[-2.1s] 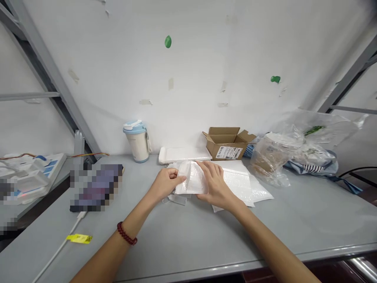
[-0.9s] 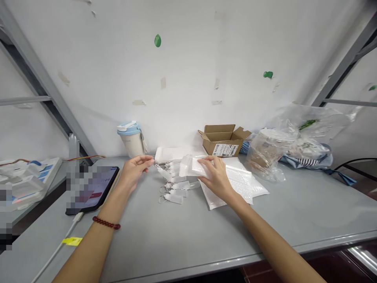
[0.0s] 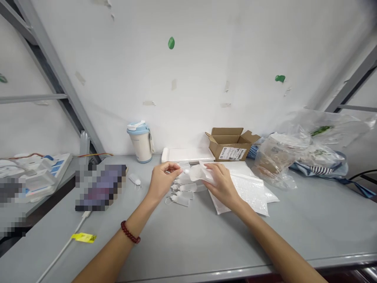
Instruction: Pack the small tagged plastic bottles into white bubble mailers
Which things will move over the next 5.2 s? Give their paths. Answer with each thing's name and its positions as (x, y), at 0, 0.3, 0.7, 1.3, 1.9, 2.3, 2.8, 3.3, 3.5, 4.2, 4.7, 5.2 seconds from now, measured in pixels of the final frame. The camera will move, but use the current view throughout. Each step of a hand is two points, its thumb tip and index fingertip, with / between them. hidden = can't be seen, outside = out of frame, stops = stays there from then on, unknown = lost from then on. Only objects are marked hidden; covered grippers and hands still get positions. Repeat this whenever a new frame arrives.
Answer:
white bubble mailer: (225, 182) (227, 186) (220, 188) (211, 183) (202, 179) (204, 173) (204, 172) (205, 172) (205, 173) (209, 165) (213, 166) (206, 171)
small tagged plastic bottle: (186, 171) (197, 177) (194, 180) hidden hidden hidden hidden hidden hidden hidden hidden hidden
small tagged plastic bottle: (135, 179) (135, 179) (135, 179) (135, 179) (135, 179) (135, 179) (152, 166) (179, 169) hidden hidden hidden hidden
small tagged plastic bottle: hidden hidden hidden hidden hidden hidden hidden hidden hidden (184, 180) (171, 162) (178, 166)
left hand: (184, 170)/(180, 171) (195, 177)/(194, 172) (193, 174)/(194, 177) (186, 169)/(185, 173) (185, 175)/(181, 178) (142, 171)/(143, 169) (156, 169)/(156, 165) (180, 170)/(178, 170) (184, 175)/(187, 175) (177, 181)/(175, 185) (164, 157)/(162, 160) (173, 163)/(171, 164)
right hand: (205, 180)/(203, 167) (201, 182)/(198, 170) (200, 186)/(197, 172) (206, 185)/(201, 169) (207, 184)/(203, 171) (209, 178)/(208, 168) (208, 178)/(208, 167) (209, 177)/(208, 168) (210, 177)/(208, 168) (217, 172)/(216, 162) (221, 171)/(218, 161) (210, 176)/(209, 167)

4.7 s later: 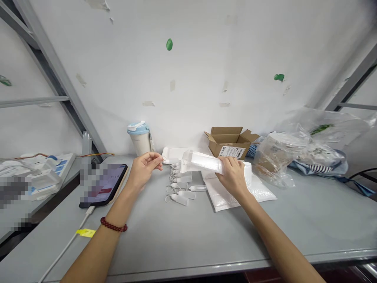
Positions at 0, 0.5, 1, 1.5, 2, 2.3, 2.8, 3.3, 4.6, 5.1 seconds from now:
white bubble mailer: (212, 165) (203, 170) (202, 170) (197, 173) (194, 168) (197, 168) (194, 174) (187, 175) (214, 174) (233, 176)
small tagged plastic bottle: (170, 161) (177, 165) (179, 161) hidden hidden hidden hidden hidden hidden hidden
left hand: (164, 157)/(161, 159) (172, 162)/(171, 163) (173, 163)/(173, 158) (179, 170)/(181, 171) (179, 176)/(183, 175) (183, 179)/(182, 175) (185, 181)/(184, 178) (187, 176)/(186, 177) (180, 163)/(182, 174) (186, 179)/(197, 178)
right hand: (220, 170)/(217, 159) (209, 174)/(207, 165) (209, 174)/(208, 165) (208, 176)/(206, 166) (210, 176)/(207, 165) (210, 178)/(205, 166) (208, 181)/(200, 169) (201, 185)/(191, 173) (203, 181)/(192, 177) (207, 177)/(197, 174)

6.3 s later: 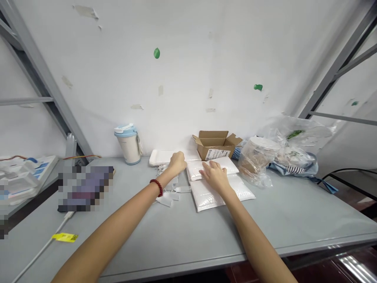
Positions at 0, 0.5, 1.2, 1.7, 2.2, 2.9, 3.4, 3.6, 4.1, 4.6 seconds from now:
white bubble mailer: (171, 156) (177, 155) (168, 151) (178, 163) (178, 166) (187, 175) (194, 173) (197, 171) (199, 172) (198, 175)
small tagged plastic bottle: (164, 201) (164, 201) (164, 201) (164, 201) (164, 201) (164, 201) (164, 202) (164, 203) (161, 178) (170, 170)
left hand: (185, 165)/(186, 162) (173, 161)/(175, 163) (165, 156)/(166, 154) (177, 187)/(186, 185) (158, 166)/(160, 164) (173, 179)/(172, 187) (171, 198)/(168, 197) (167, 208)/(168, 201) (164, 178)/(166, 168) (171, 173)/(171, 165)
right hand: (202, 170)/(202, 166) (199, 171)/(202, 165) (200, 170)/(202, 163) (191, 176)/(180, 163) (196, 177)/(180, 165) (183, 190)/(186, 160) (190, 184)/(192, 159) (192, 182)/(195, 157) (192, 181)/(195, 158) (189, 181)/(192, 161)

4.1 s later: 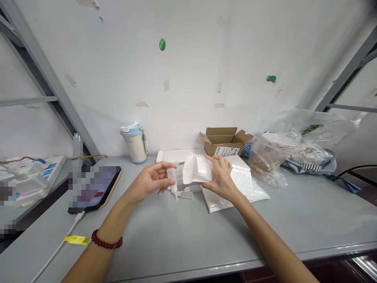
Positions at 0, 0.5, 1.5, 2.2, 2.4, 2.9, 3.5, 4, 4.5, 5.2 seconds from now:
white bubble mailer: (216, 173) (216, 177) (214, 180) (208, 177) (215, 170) (213, 171) (213, 171) (211, 173) (211, 175) (208, 177)
small tagged plastic bottle: (172, 178) (180, 170) hidden hidden hidden hidden hidden hidden hidden hidden
small tagged plastic bottle: (185, 195) (185, 195) (185, 195) (185, 195) (185, 195) (186, 195) (175, 166) (182, 165) hidden hidden
left hand: (175, 179)/(177, 168) (182, 174)/(181, 165) (179, 171)/(179, 173) (179, 169)/(176, 173) (183, 180)/(184, 184) (184, 201)/(194, 197) (167, 162)/(162, 161) (176, 171)/(170, 168) (179, 171)/(177, 169) (179, 174)/(180, 179)
right hand: (202, 181)/(205, 157) (199, 181)/(202, 160) (197, 181)/(199, 162) (203, 183)/(197, 162) (208, 174)/(206, 155) (207, 175)/(205, 157) (206, 176)/(204, 158) (205, 178)/(201, 160) (204, 180)/(199, 163) (202, 185)/(195, 165)

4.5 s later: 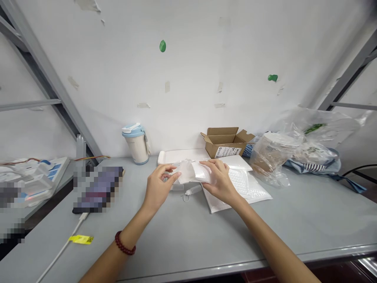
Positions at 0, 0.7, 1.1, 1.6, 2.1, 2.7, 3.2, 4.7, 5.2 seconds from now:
white bubble mailer: (211, 175) (208, 177) (207, 178) (201, 185) (216, 170) (215, 173) (206, 181) (206, 187) (207, 179)
small tagged plastic bottle: (194, 190) (194, 190) (194, 190) (195, 191) (195, 192) (183, 177) hidden hidden hidden
left hand: (179, 172)/(177, 170) (180, 175)/(181, 180) (185, 182)/(188, 179) (187, 185)/(180, 190) (189, 200)/(190, 208) (179, 180)/(178, 185) (188, 186)/(194, 193) (184, 184)/(194, 182) (178, 176)/(187, 175)
right hand: (205, 181)/(199, 164) (203, 185)/(196, 166) (205, 183)/(197, 164) (199, 189)/(187, 175) (217, 175)/(209, 158) (214, 177)/(205, 163) (205, 185)/(194, 171) (191, 188)/(190, 179) (196, 180)/(197, 179)

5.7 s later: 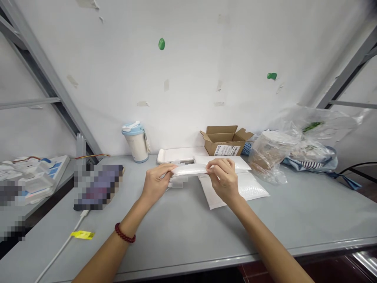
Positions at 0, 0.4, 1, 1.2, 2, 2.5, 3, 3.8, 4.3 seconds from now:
white bubble mailer: (201, 169) (200, 169) (230, 178) stops
left hand: (174, 169)/(180, 169) (179, 170)/(179, 164) (203, 186)/(196, 173) (207, 192)/(207, 185) (209, 201)/(206, 185) (193, 177)/(196, 168) (170, 159)/(174, 158) (172, 158)/(174, 160) (170, 146)/(171, 148)
right hand: (210, 166)/(210, 177) (211, 167)/(209, 175) (223, 162)/(220, 167) (227, 164)/(223, 170) (209, 171)/(215, 161) (206, 174)/(216, 161) (207, 172)/(207, 164) (209, 172)/(207, 165) (210, 171)/(207, 168)

